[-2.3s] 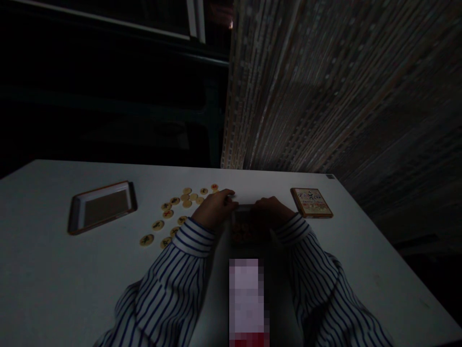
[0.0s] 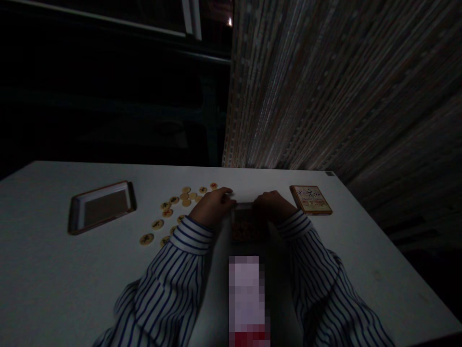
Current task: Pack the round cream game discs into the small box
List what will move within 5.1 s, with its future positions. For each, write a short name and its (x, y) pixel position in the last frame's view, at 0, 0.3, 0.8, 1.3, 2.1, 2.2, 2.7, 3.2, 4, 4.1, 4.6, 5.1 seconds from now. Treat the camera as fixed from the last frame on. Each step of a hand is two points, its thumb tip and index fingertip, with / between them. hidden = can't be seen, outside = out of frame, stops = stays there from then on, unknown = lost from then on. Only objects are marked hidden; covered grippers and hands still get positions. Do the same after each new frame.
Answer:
cream disc with red character: (199, 199) (199, 199) (199, 199) (199, 199) (199, 199) (199, 199) hidden hidden (180, 197) (179, 195) (178, 190) (176, 195)
left hand: (235, 201)/(234, 193) (234, 199)/(233, 198) (231, 195)/(231, 200) (217, 189)/(219, 192) (161, 189)/(165, 186) (162, 192)/(167, 188) (160, 191)/(166, 186) (160, 190)/(165, 185) (160, 189)/(169, 182) (163, 192)/(171, 184) (172, 194)/(176, 189) (171, 199)/(175, 197)
right hand: (257, 211)/(257, 211) (261, 204)/(259, 204) (260, 202)/(258, 202) (256, 199)/(253, 199) (209, 199)/(210, 198) (199, 201)/(202, 200) (178, 205)/(186, 203) (181, 205)/(188, 203) (173, 195)/(178, 196) (173, 194)/(177, 195) (175, 188)/(175, 191) (183, 187)/(184, 191)

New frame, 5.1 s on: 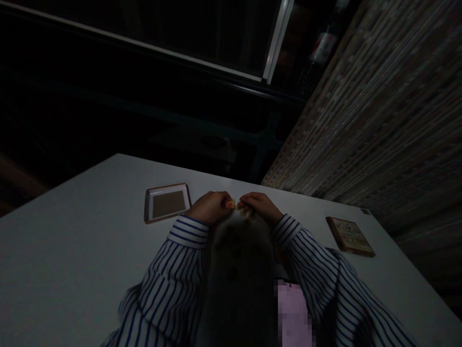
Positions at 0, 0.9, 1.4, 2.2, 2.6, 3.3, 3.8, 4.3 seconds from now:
cream disc with red character: (230, 204) hidden hidden hidden hidden hidden hidden (227, 217)
left hand: (232, 208)/(232, 207) (229, 213)/(226, 212) (228, 216)/(226, 214) (244, 206)/(242, 199) (244, 205)/(244, 203) (234, 203)/(234, 199) (233, 206)/(232, 202) (230, 207)/(229, 204)
right hand: (242, 199)/(240, 202) (243, 213)/(246, 211) (242, 214)/(245, 211) (246, 204)/(244, 205) (246, 202)/(242, 204) (248, 210)/(245, 211) (245, 212)/(244, 214) (246, 211)/(248, 212)

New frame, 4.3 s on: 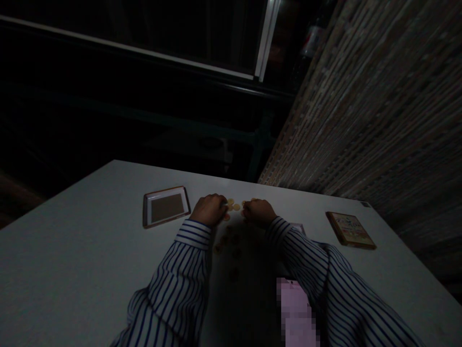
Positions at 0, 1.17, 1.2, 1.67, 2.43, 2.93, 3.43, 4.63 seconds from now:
cream disc with black character: hidden (228, 201) (227, 197) (222, 188) (208, 197) (208, 206) hidden hidden
cream disc with black character: (231, 202) (231, 202) (231, 202) (231, 202) (231, 202) (231, 202) (229, 201) (225, 191)
left hand: (228, 207)/(227, 204) (230, 197)/(229, 194) (229, 196)/(228, 191) (223, 187)/(223, 182) (211, 199)/(210, 194) (210, 203)/(209, 202) unknown
right hand: (244, 210)/(247, 211) (248, 203)/(248, 206) (248, 203)/(248, 206) (247, 204)/(247, 206) (244, 204)/(244, 207) (237, 202)/(236, 200) (230, 204)/(229, 200) (229, 190)/(223, 193)

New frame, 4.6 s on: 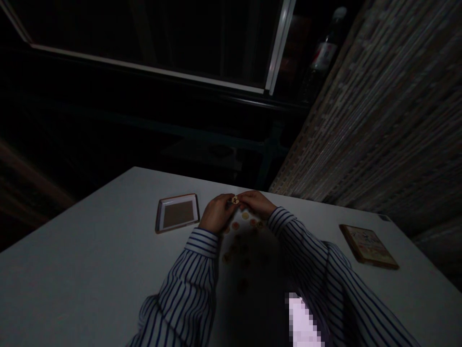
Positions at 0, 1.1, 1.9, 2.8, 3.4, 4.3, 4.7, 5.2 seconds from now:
cream disc with red character: (246, 215) (246, 215) (245, 215) (249, 201) (257, 205) (289, 224) (299, 226) (306, 223)
cream disc with black character: (235, 200) (237, 205) hidden hidden hidden (241, 207) stops
left hand: (237, 204)/(237, 197) (239, 207)/(234, 207) (234, 207)/(232, 205) (253, 206)/(253, 199) (261, 209)/(260, 205) (294, 229)/(293, 222) (304, 232)/(303, 225) (312, 227)/(306, 219)
right hand: (239, 199)/(234, 201) (268, 209)/(265, 209) (246, 218)/(244, 214) (252, 199)/(248, 201) (270, 199)/(265, 201) (301, 227)/(295, 226) (307, 229)/(301, 225) (314, 226)/(308, 222)

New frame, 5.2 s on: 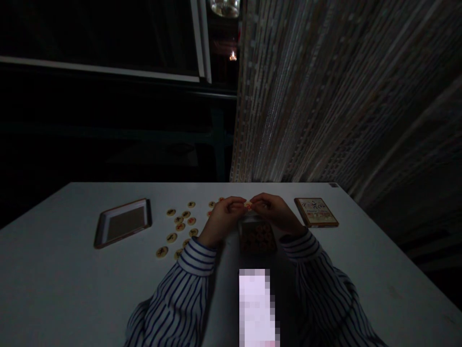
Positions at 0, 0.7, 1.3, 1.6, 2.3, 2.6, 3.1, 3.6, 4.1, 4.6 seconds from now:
left hand: (250, 208)/(248, 202) (250, 209)/(250, 201) (247, 207)/(246, 200) (249, 208)/(247, 202) (246, 206)/(248, 202) (245, 206)/(247, 204) (245, 205)/(248, 204) (241, 211)/(243, 212) (240, 224)/(243, 225) (240, 224)/(244, 226)
right hand: (253, 207)/(250, 204) (253, 203)/(251, 200) (254, 205)/(249, 199) (253, 206)/(247, 200) (253, 206)/(249, 203) (253, 207)/(248, 202) (248, 211)/(246, 205) (252, 214)/(249, 206) (257, 219)/(255, 216) (254, 227)/(256, 224)

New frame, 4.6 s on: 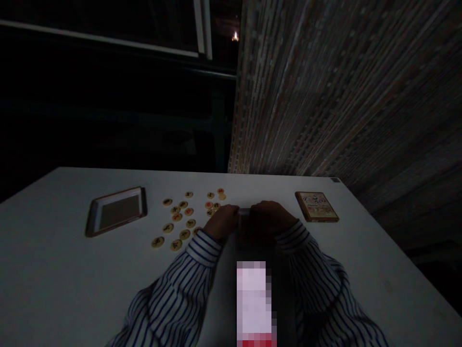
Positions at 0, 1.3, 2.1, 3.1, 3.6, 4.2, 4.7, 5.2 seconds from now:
left hand: (239, 216)/(243, 218) (239, 216)/(244, 218) (239, 216)/(243, 219) (237, 226)/(244, 220) (239, 245)/(244, 235) (242, 250)/(247, 237) stops
right hand: (253, 219)/(255, 217) (253, 220)/(255, 220) (258, 219)/(257, 217) (278, 221)/(271, 212) (273, 241)/(270, 223) (272, 243)/(266, 226) stops

